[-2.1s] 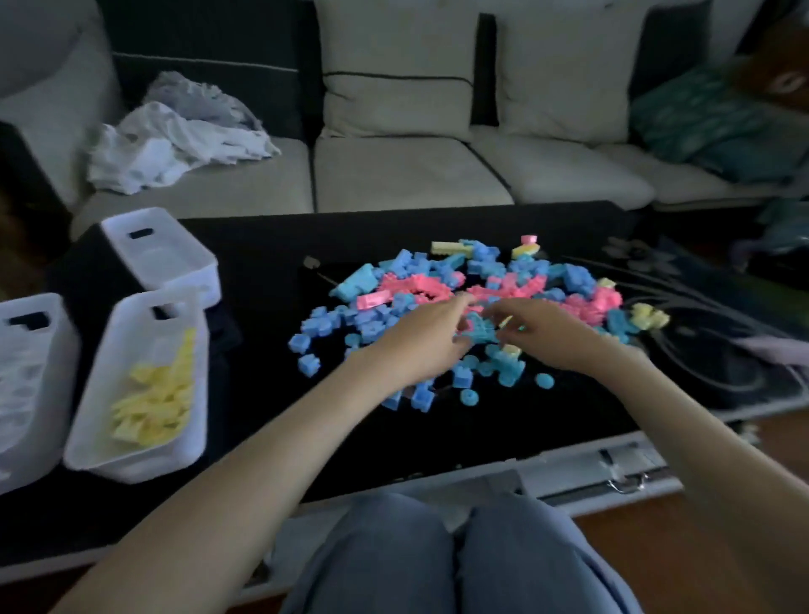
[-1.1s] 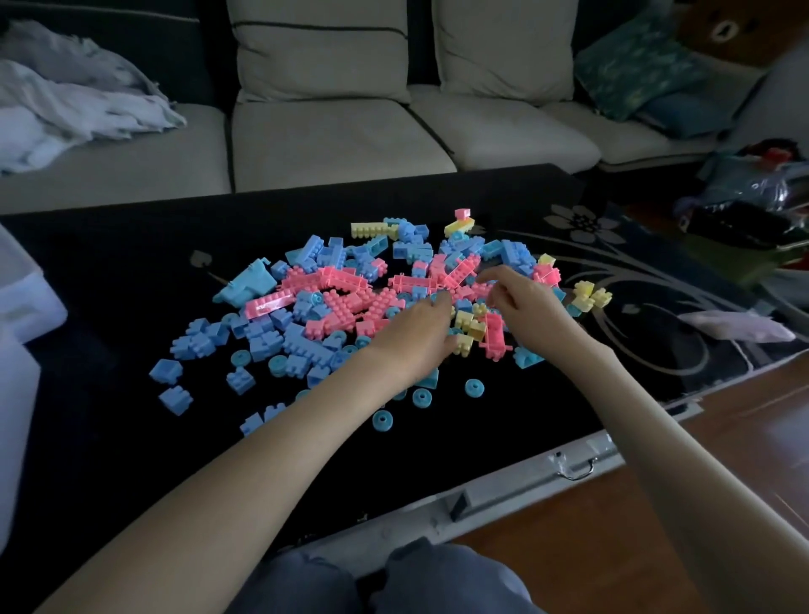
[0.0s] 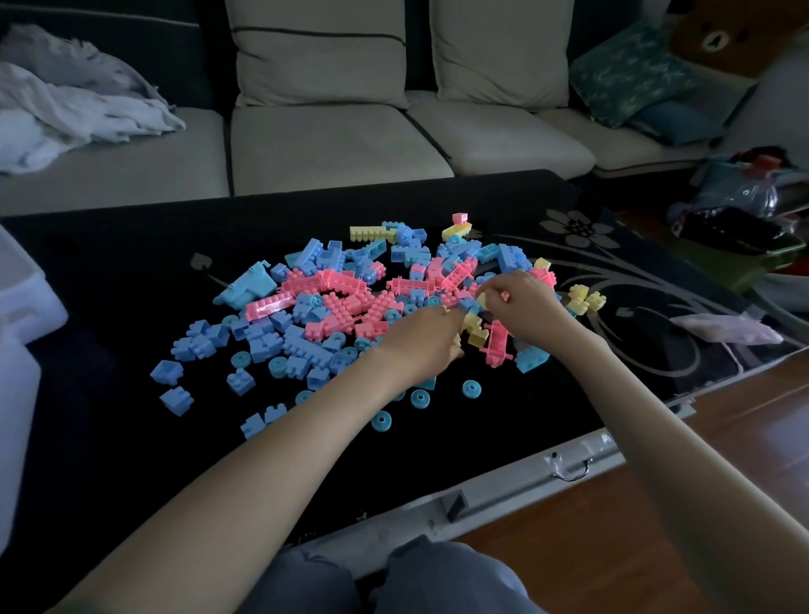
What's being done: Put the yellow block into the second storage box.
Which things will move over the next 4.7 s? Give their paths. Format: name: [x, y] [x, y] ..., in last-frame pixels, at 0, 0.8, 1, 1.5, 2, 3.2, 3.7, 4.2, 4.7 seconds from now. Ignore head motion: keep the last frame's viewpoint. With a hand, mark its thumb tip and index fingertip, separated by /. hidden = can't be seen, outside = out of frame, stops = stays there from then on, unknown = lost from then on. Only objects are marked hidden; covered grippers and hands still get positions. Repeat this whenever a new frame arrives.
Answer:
bunch of small yellow blocks: [455, 332] [189, 296] outside hidden hidden hidden hidden hidden hidden
small yellow block: [484, 300] [373, 293] [133, 336] hidden hidden hidden hidden hidden hidden
bunch of small yellow blocks: [474, 328] [474, 328] [474, 328] [474, 328] [474, 328] [474, 328] [448, 316] [474, 288] [500, 288]
left hand: [462, 344]/[458, 321] [209, 307]/[194, 288] outside outside outside [393, 312]/[404, 309] [432, 313]/[440, 297] [480, 281]/[473, 276] [507, 270]/[511, 268]
right hand: [485, 284]/[476, 291] [344, 265]/[360, 290] [75, 301]/[94, 323] outside outside [498, 347]/[485, 329] [471, 314]/[478, 303] [582, 293]/[600, 273] [563, 289]/[573, 284]

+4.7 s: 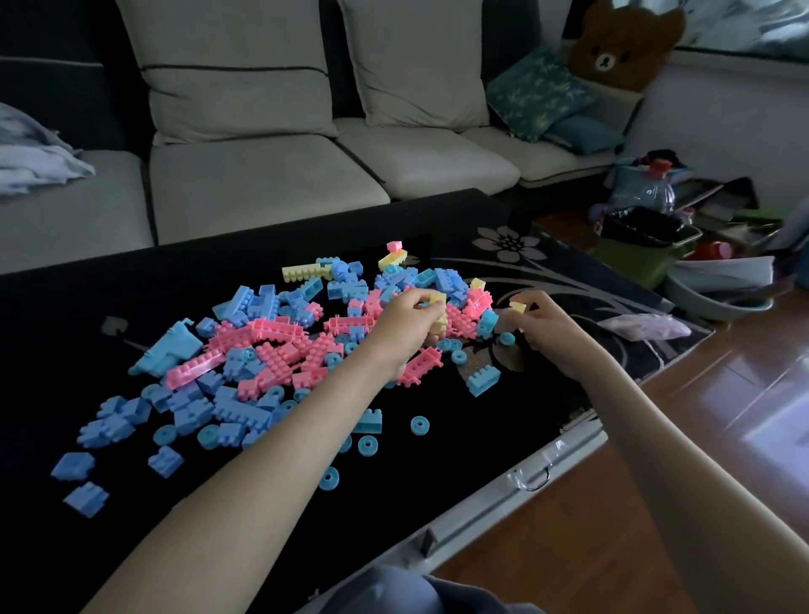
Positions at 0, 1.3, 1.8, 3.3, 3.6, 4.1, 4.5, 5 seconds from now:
long yellow block: [306, 271] [306, 271] [306, 271] [313, 272] [303, 263] [324, 254] [339, 259] [348, 256]
left hand: [440, 301]/[444, 296] outside outside [300, 270]/[298, 266] [302, 272]/[299, 265] [337, 269]/[331, 248] [338, 270]/[343, 264] [350, 257]/[353, 252]
right hand: [497, 310]/[506, 302] outside outside [435, 255]/[430, 246] [405, 266]/[382, 244] [384, 259]/[382, 246] [382, 263]/[379, 253] [382, 274]/[379, 263]

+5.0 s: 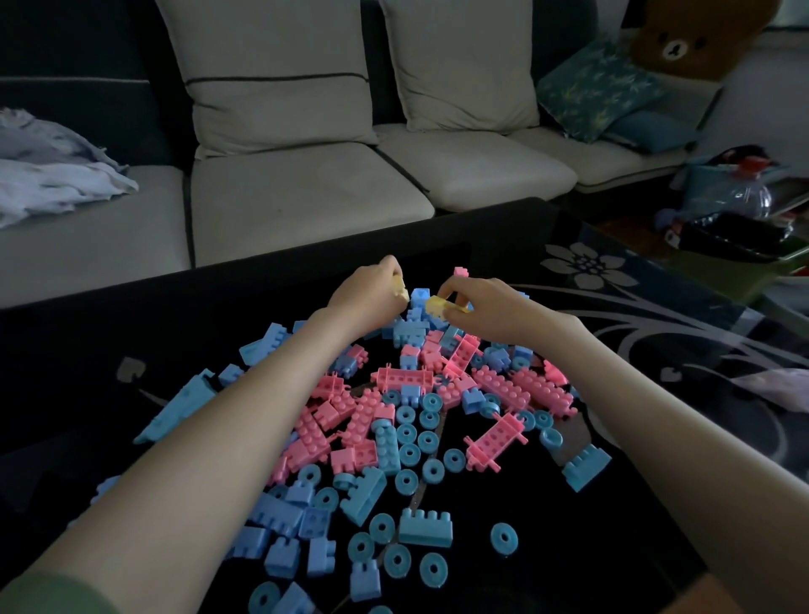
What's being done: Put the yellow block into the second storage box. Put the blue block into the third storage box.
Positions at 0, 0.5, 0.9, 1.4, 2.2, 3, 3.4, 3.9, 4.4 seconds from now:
long yellow block: [398, 286] [171, 388] hidden hidden hidden hidden hidden hidden hidden
yellow block with flat extension: [442, 306] [266, 366] outside hidden hidden hidden hidden hidden hidden
left hand: [400, 288]/[403, 281] [236, 380]/[223, 373] outside outside outside outside outside outside outside
right hand: [440, 310]/[435, 295] [263, 372]/[269, 346] outside outside outside outside outside outside outside

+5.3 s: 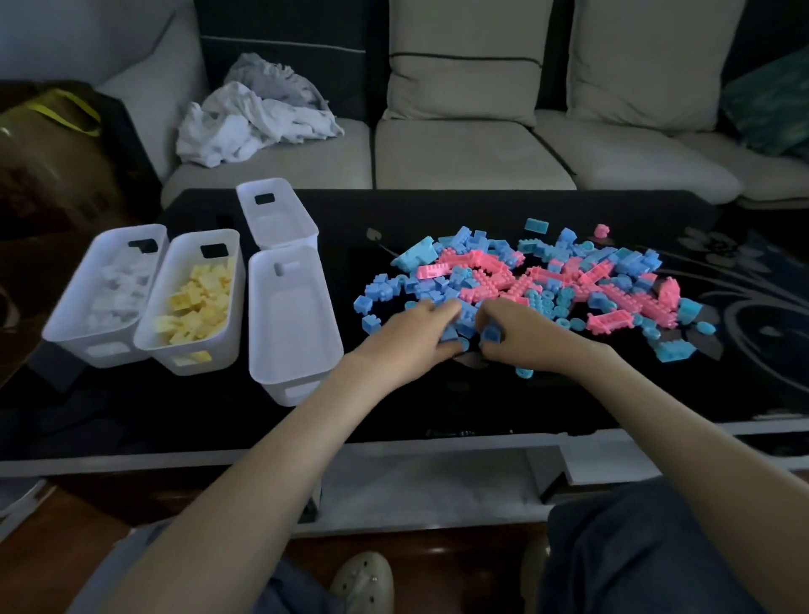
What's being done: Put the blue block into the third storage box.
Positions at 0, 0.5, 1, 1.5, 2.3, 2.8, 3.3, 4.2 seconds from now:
bunch of blue blocks: [453, 332] [304, 308] [299, 351] [299, 351] [299, 351] hidden hidden hidden
bunch of blue blocks: [490, 333] [334, 297] [312, 339] [312, 339] [312, 339] hidden hidden hidden
bunch of blue blocks: hidden hidden [368, 312] [327, 270] hidden hidden hidden hidden
bunch of blue blocks: hidden hidden hidden hidden [379, 291] [315, 288] hidden hidden
small blue block: hidden hidden hidden hidden [349, 314] [349, 314] [349, 314] [365, 288]
left hand: [467, 344]/[454, 324] [308, 308]/[301, 300] [255, 290]/[285, 256] [272, 295]/[297, 253] [271, 301]/[311, 272] [318, 297]/[317, 272] [276, 314]/[285, 285] [355, 289]/[355, 262]
right hand: [479, 346]/[476, 332] [316, 307]/[313, 298] [354, 331]/[351, 282] [317, 275]/[314, 254] [370, 299]/[366, 293] [303, 300]/[292, 270] [318, 277]/[311, 270] [402, 329]/[398, 316]

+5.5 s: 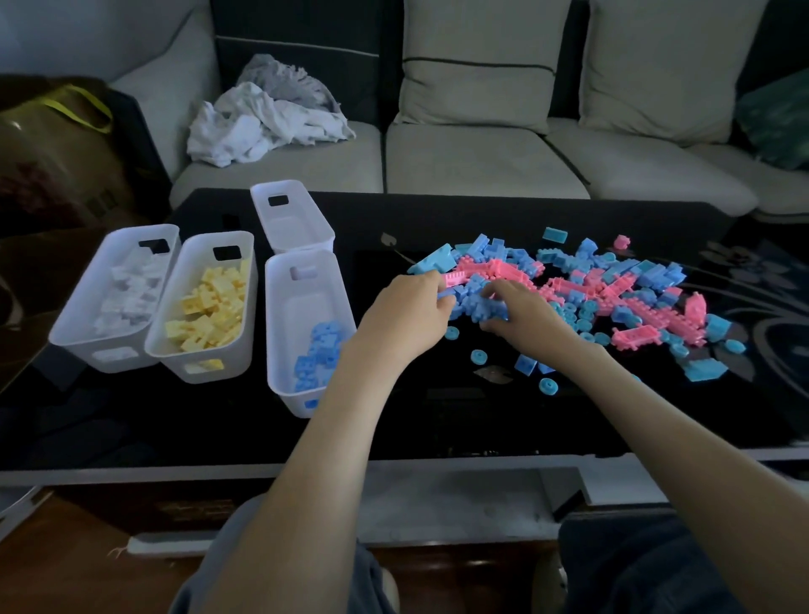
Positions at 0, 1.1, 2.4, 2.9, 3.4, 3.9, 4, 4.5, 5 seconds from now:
small blue block: hidden [390, 296] [390, 296] [390, 296] [374, 286] [356, 275] [306, 279] hidden hidden
bunch of blue blocks: hidden hidden [521, 352] [510, 338] [493, 334] [436, 293] [391, 291] hidden hidden
left hand: [448, 289]/[442, 287] [457, 298]/[459, 302] [343, 305]/[347, 298] [320, 328]/[328, 333] [394, 291]/[397, 279] [358, 274]/[354, 270] [309, 285]/[306, 276] [319, 283]/[348, 259] [425, 317]/[426, 303]
right hand: [482, 324]/[480, 296] [485, 312]/[464, 292] [519, 372]/[505, 348] [500, 349]/[496, 340] [490, 332]/[484, 322] [431, 298]/[421, 282] [385, 298]/[373, 279] [449, 309]/[439, 283] [447, 323]/[443, 313]

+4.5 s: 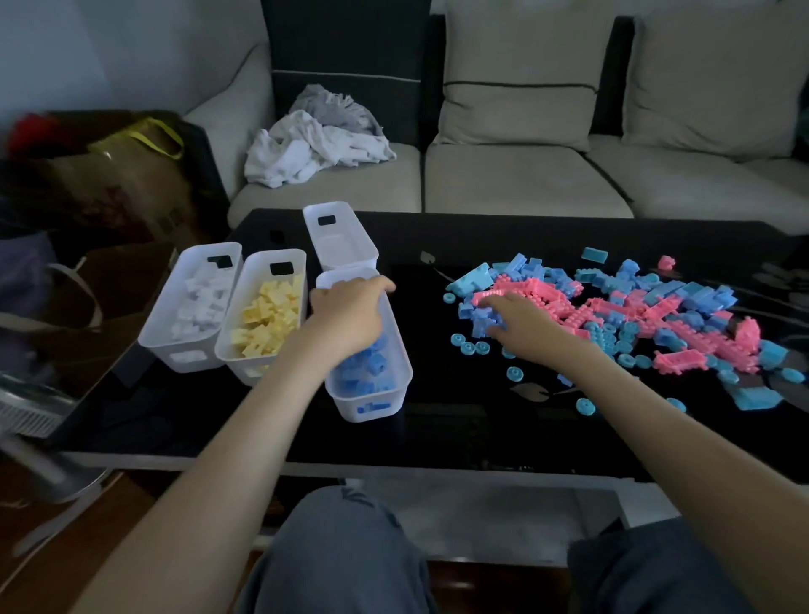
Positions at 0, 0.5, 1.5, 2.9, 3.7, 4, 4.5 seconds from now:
bunch of blue blocks: hidden hidden hidden [501, 336] [438, 305] hidden hidden
left hand: [366, 299]/[392, 277] [462, 333]/[464, 319] [390, 292]/[398, 281] [467, 293]/[466, 289] [372, 295]/[360, 308] [354, 289]/[369, 299] [491, 297]/[514, 290]
right hand: [486, 327]/[476, 301] [484, 340]/[479, 330] [480, 308]/[477, 294] [507, 321]/[489, 316] [435, 303]/[425, 289] [396, 335]/[372, 294] [540, 306]/[522, 295]

